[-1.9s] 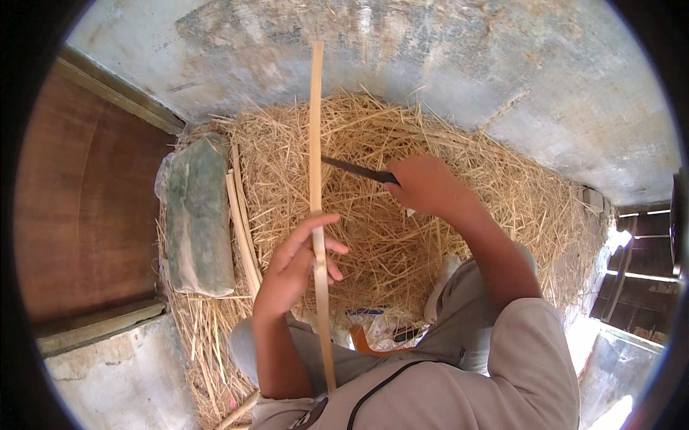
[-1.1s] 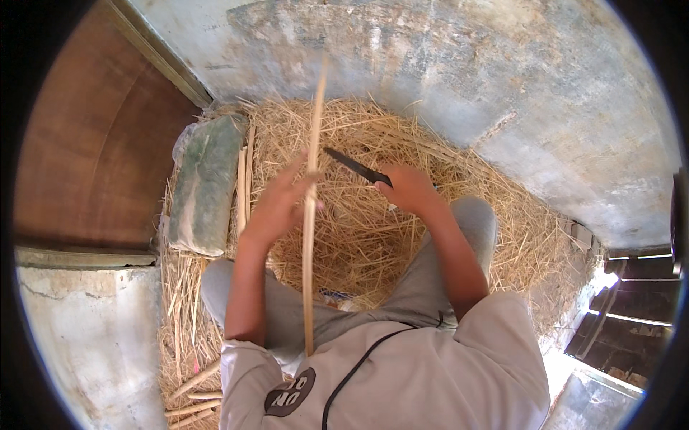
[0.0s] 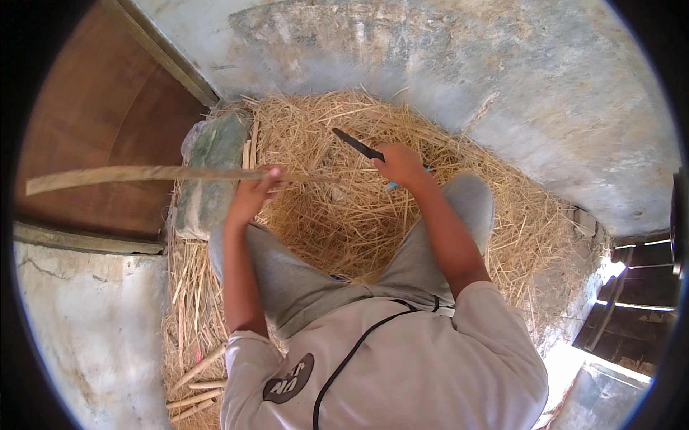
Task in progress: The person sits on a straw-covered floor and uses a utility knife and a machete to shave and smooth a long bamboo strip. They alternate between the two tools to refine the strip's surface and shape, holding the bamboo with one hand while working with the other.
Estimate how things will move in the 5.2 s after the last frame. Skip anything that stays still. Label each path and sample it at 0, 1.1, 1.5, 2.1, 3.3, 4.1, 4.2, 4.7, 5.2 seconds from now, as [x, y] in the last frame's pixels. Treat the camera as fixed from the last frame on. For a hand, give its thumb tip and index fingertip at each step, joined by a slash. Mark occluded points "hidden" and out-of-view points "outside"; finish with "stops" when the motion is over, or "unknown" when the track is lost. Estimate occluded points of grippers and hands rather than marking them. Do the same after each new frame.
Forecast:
long bamboo strip: [221, 174] [225, 140] [223, 134] [217, 141] [210, 138] [212, 149] stops
black machete: [366, 150] [354, 199] [349, 203] [359, 204] [352, 229] [349, 229] [350, 204] [348, 224] [352, 230]
left hand: [274, 170]/[280, 169] [232, 137]/[249, 148] [232, 133]/[249, 144] [217, 138]/[238, 149] [210, 138]/[232, 148] [224, 133]/[226, 162] [226, 134]/[228, 163] [232, 133]/[233, 154] [230, 132]/[232, 153]
right hand: [375, 162]/[383, 162] [355, 225]/[360, 226] [353, 226]/[358, 226] [354, 225]/[360, 224] [350, 244]/[357, 244] [351, 246]/[357, 249] [350, 232]/[355, 234] [349, 240]/[354, 250] [350, 238]/[357, 241]

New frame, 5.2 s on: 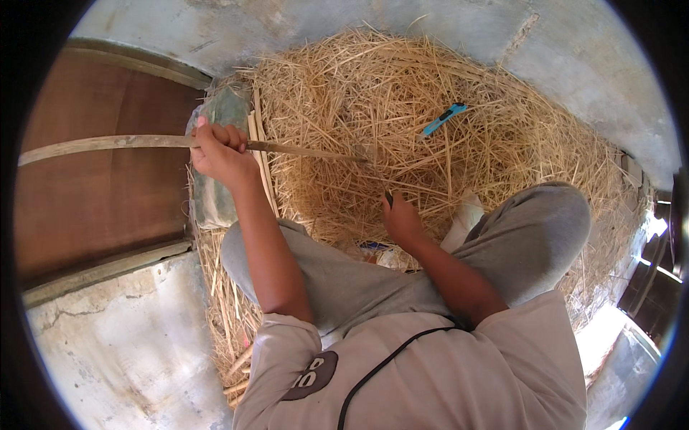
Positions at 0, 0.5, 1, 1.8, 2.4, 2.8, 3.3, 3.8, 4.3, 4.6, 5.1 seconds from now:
long bamboo strip: [187, 142] [186, 139] [182, 155] [220, 141] [238, 132] [264, 115] [367, 99] [414, 194] [352, 216] [356, 226] [351, 221]
black machete: [386, 192] [380, 187] [391, 196] [393, 207] stops
blue utility knife: [442, 119] [442, 119] [442, 119] [440, 127] [447, 94] [523, 41] [595, 64] [524, 45] [473, 75] [432, 90] [424, 65]
left hand: [203, 117]/[212, 141] [201, 118]/[208, 143] [191, 133]/[204, 158] [146, 249]/[155, 243] [152, 226]/[161, 223] [173, 196]/[182, 195] [232, 208]/[246, 226] [439, 145]/[437, 143] [369, 126]/[372, 164] [379, 138]/[380, 179] [369, 135]/[370, 178]
right hand: [385, 201]/[394, 203] [377, 197]/[383, 195] [386, 209]/[394, 209] [455, 142]/[452, 125] [451, 107]/[457, 100] [491, 21]/[459, 20] [563, 35]/[531, 29] [477, 40]/[453, 59] [452, 70]/[459, 79] [415, 106]/[426, 100] [404, 82]/[428, 76]

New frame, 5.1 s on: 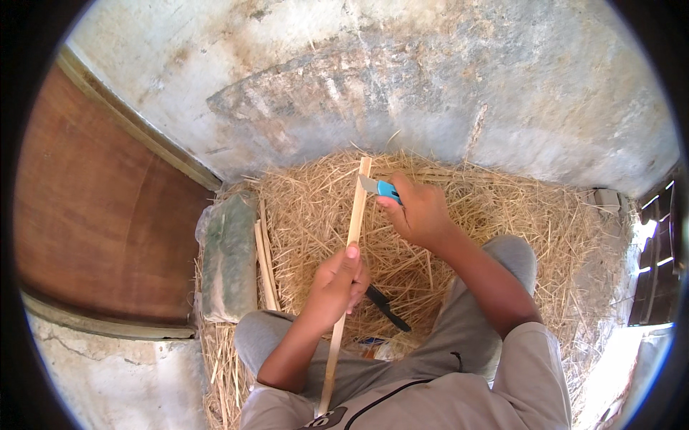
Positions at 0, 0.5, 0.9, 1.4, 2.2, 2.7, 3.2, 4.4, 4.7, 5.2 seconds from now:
long bamboo strip: [343, 306] [350, 313] [349, 316] [348, 321] [359, 321] [359, 317] [406, 264] [373, 251] [340, 240] [354, 244]
blue utility knife: [386, 190] [388, 197] [381, 208] [379, 209] [373, 200] [408, 192] [470, 140] [476, 128] [374, 244] [375, 223]
left hand: [353, 245]/[356, 276] [357, 251]/[362, 282] [356, 250]/[361, 280] [350, 257]/[358, 286] [367, 263]/[371, 293] [376, 261]/[379, 283] [401, 290]/[404, 297] [363, 284]/[369, 304] [340, 264]/[352, 274] [353, 273]/[359, 286]
right hand: [376, 204]/[394, 195] [378, 215]/[395, 204] [374, 221]/[392, 207] [368, 227]/[385, 211] [373, 203]/[388, 193] [384, 192]/[390, 209] [473, 116]/[456, 136] [470, 135]/[464, 159] [372, 257]/[387, 247] [373, 237]/[387, 230]

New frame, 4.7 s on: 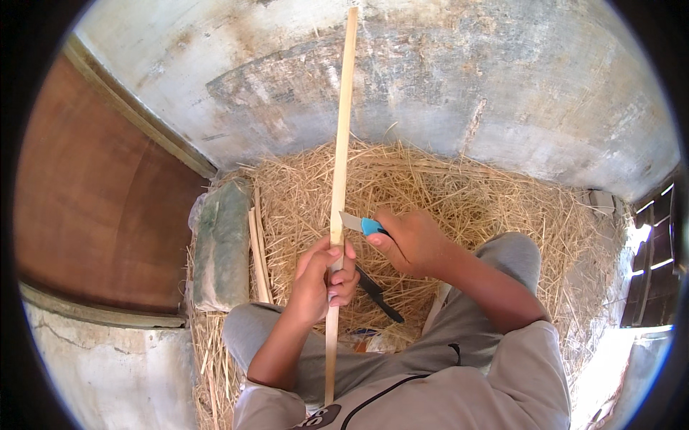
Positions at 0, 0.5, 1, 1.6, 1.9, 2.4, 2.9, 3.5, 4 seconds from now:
long bamboo strip: [337, 220] [352, 226] [356, 225] [381, 245] [393, 253] [351, 232] [343, 233] [351, 244] [344, 233]
blue utility knife: [371, 227] [372, 206] [377, 213] [424, 159] [472, 111] [363, 230] [366, 199] [422, 158] [374, 198]
left hand: [337, 245]/[349, 256] [349, 254]/[355, 268] [351, 257]/[355, 272] [368, 283]/[368, 298] [372, 288]/[372, 306] [352, 250]/[353, 249] [343, 254]/[338, 246] [349, 275]/[344, 253] [343, 256]/[337, 229]
right hand: [369, 239]/[383, 231] [371, 219]/[384, 214] [375, 222]/[390, 216] [428, 161]/[430, 172] [468, 115]/[462, 139] [365, 237]/[380, 231] [363, 210]/[383, 209] [425, 159]/[434, 179] [373, 203]/[393, 206]

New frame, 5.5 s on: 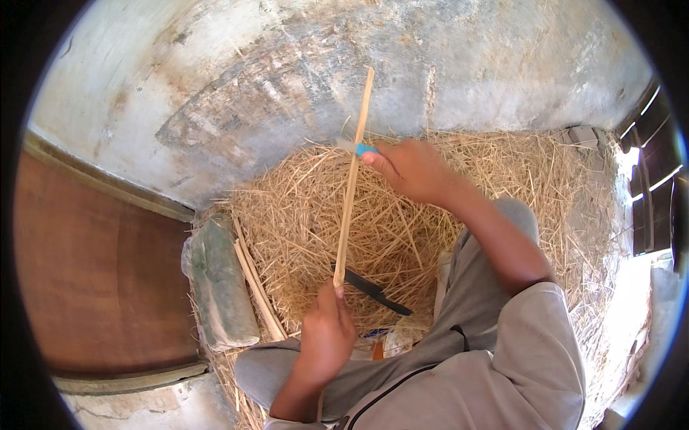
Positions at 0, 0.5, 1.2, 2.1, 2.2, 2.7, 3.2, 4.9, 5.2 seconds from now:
long bamboo strip: [341, 261] [357, 274] [346, 258] [315, 254] [316, 250] [321, 254] [336, 261] [357, 280] [322, 261]
blue utility knife: [365, 150] [415, 99] [363, 175] [329, 242] [331, 222] [367, 176] [363, 157] [390, 116] [341, 211]
left hand: [342, 295]/[338, 291] [355, 305]/[351, 299] [345, 284]/[349, 285] [320, 270]/[317, 274] [324, 273]/[321, 275] [329, 275]/[324, 276] [341, 284]/[336, 285] [356, 303]/[347, 288] [329, 281]/[319, 266]
right hand: [369, 153]/[389, 164] [417, 100]/[430, 131] [366, 181]/[384, 184] [329, 251]/[353, 239] [336, 230]/[359, 220] [365, 183]/[384, 182] [368, 158]/[382, 170] [385, 123]/[402, 144] [344, 215]/[367, 218]

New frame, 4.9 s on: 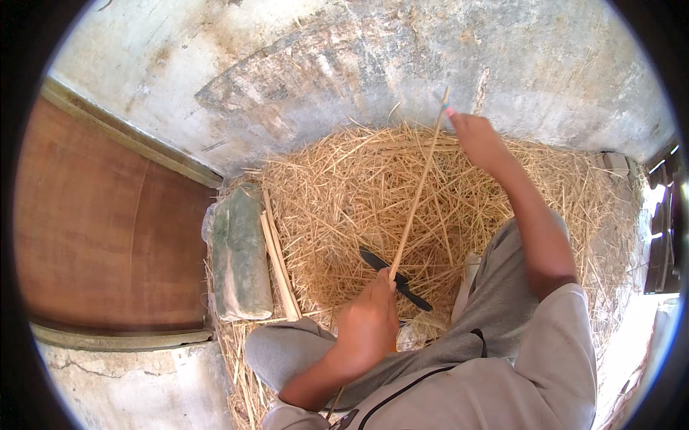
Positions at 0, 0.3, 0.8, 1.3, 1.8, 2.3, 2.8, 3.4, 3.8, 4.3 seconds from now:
long bamboo strip: [395, 266] [363, 241] [363, 236] [372, 244] [382, 248] [384, 258] [389, 262] [406, 265] [362, 242] [369, 245]
blue utility knife: [447, 109] [389, 194] [385, 186] [397, 184] [421, 126] [433, 112] [459, 81] [452, 98] [402, 156] [384, 167]
left hand: [390, 289]/[383, 272] [368, 262]/[359, 245] [367, 258]/[358, 237] [374, 271]/[364, 246] [380, 280]/[371, 256] [380, 287]/[374, 265] [382, 291]/[378, 267] [394, 298]/[390, 273] [365, 268]/[370, 269] [370, 266]/[374, 265]
right hand: [442, 115]/[453, 139] [394, 198]/[412, 205] [389, 189]/[410, 194] [402, 185]/[416, 192] [422, 133]/[435, 156] [434, 118]/[444, 134] [459, 85]/[466, 112] [453, 100]/[455, 124] [399, 169]/[403, 180] [386, 179]/[398, 185]

